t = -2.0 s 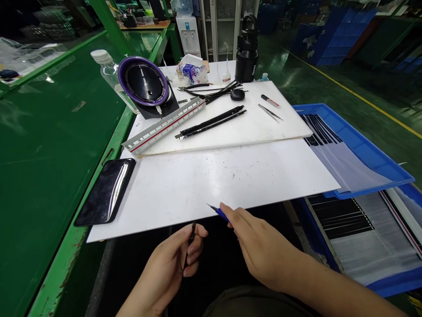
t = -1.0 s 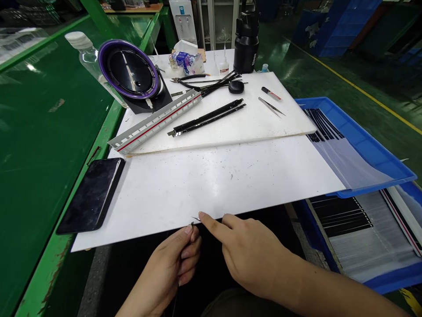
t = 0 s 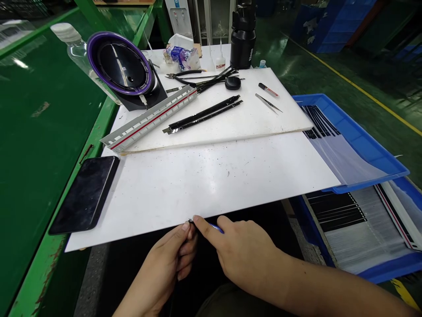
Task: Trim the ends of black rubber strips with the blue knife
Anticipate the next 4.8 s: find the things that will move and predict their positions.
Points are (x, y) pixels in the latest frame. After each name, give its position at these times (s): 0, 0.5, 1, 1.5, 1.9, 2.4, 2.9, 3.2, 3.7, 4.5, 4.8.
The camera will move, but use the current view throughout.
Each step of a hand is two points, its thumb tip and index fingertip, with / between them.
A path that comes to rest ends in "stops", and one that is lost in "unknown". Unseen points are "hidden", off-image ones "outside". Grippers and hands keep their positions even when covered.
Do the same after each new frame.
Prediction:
blue utility knife: (217, 228) (217, 227) (215, 230) (217, 232) (215, 231) (219, 229) (216, 230) (197, 223) (215, 231) (194, 222) (214, 229)
right hand: (224, 242)/(197, 217) (221, 245)/(196, 218) (223, 247)/(196, 217) (222, 251)/(197, 217) (223, 250)/(198, 218) (222, 249)/(197, 216) (222, 248)/(197, 215) (222, 248)/(198, 217) (220, 253)/(196, 217) (222, 245)/(196, 216) (223, 248)/(196, 217)

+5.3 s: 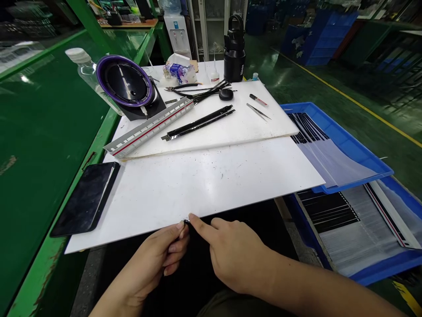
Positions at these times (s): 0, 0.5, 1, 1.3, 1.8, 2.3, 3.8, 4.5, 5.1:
blue utility knife: (189, 222) (212, 227) hidden hidden hidden hidden (206, 215) (186, 221) (186, 222)
black rubber strip: (185, 224) (185, 223) (186, 223) (186, 223) (185, 223) (186, 224) (172, 254) (168, 271) (167, 271)
left hand: (188, 223)/(180, 240) (187, 221)/(182, 239) (188, 220)/(180, 240) (188, 221)/(180, 240) (188, 220)/(181, 242) (188, 220)/(180, 243) (181, 225)/(192, 235) (184, 222)/(185, 238) (185, 221)/(183, 240)
right hand: (215, 244)/(190, 217) (215, 244)/(190, 217) (216, 241)/(191, 216) (215, 243)/(190, 217) (216, 243)/(191, 216) (216, 245)/(191, 218) (230, 242)/(208, 212) (209, 246)/(189, 218) (208, 246)/(189, 219)

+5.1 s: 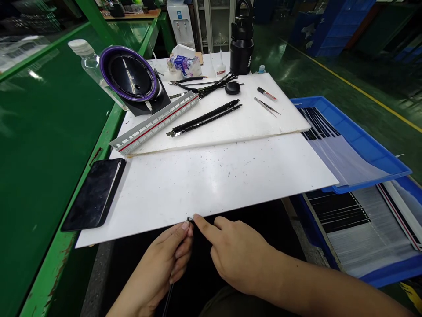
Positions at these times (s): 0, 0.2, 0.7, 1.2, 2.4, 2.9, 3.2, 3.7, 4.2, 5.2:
blue utility knife: (193, 220) (192, 221) (194, 221) (196, 219) hidden hidden (197, 215) (192, 221) (191, 221) (213, 228)
black rubber strip: (175, 269) (174, 269) (173, 270) (175, 253) (186, 225) (186, 224) (179, 244) (174, 248) stops
left hand: (192, 220)/(190, 238) (193, 219)/(190, 237) (191, 221)/(192, 238) (186, 223)/(186, 243) (187, 223)/(181, 245) (187, 221)/(181, 244) (184, 228)/(185, 247) (186, 221)/(185, 239) stops
right hand: (216, 245)/(196, 217) (215, 247)/(195, 217) (216, 246)/(197, 216) (221, 241)/(197, 214) (215, 238)/(192, 217) (215, 240)/(193, 217) (222, 239)/(200, 211) (215, 243)/(194, 216) stops

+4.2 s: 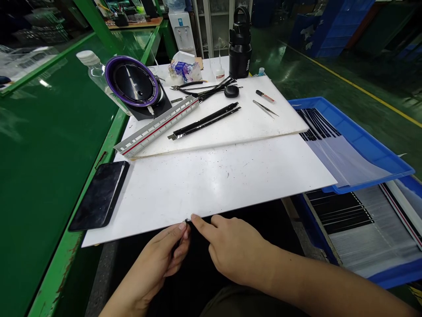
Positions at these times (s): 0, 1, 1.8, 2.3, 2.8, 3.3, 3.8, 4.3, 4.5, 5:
blue utility knife: (191, 221) (213, 229) (196, 223) (190, 227) (207, 231) (209, 234) (207, 233) (207, 235) (207, 234) (207, 238)
black rubber strip: (175, 249) (175, 249) (174, 263) (175, 263) (173, 268) (173, 271) (172, 271) (172, 270) (169, 269) (173, 273)
right hand: (212, 244)/(192, 217) (214, 246)/(194, 216) (224, 250)/(199, 216) (218, 255)/(193, 219) (217, 255)/(192, 220) (216, 256)/(193, 220) (217, 258)/(193, 219) (214, 257)/(194, 220) (214, 258)/(194, 220) (212, 260)/(193, 220)

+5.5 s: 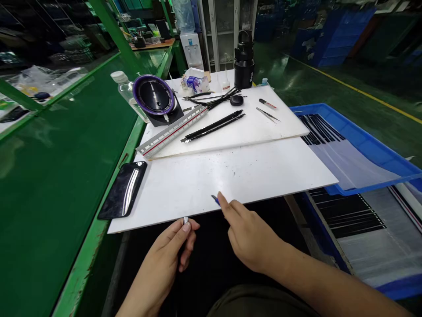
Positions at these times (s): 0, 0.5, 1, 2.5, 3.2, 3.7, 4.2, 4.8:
blue utility knife: (217, 201) (214, 203) (208, 216) (231, 173) (254, 173) stops
black rubber strip: (181, 251) (184, 248) (182, 249) (187, 236) (223, 219) (265, 183) (263, 190) (246, 165)
grey plastic rail with red stripe: (173, 130) (173, 130) (173, 130) (173, 130) (173, 130) (168, 132) (157, 156) (223, 167)
left hand: (192, 222)/(197, 228) (192, 219)/(205, 222) (191, 218)/(195, 235) (191, 220)/(201, 227) (225, 214)/(223, 227) (153, 164)/(148, 155) (122, 180)/(124, 171) (146, 226)/(152, 200)
right hand: (232, 225)/(217, 197) (231, 226)/(214, 196) (231, 234)/(208, 210) (245, 195)/(229, 168) (229, 202)/(220, 207) (326, 152)/(318, 154) (327, 147)/(322, 145) (337, 112)/(332, 117)

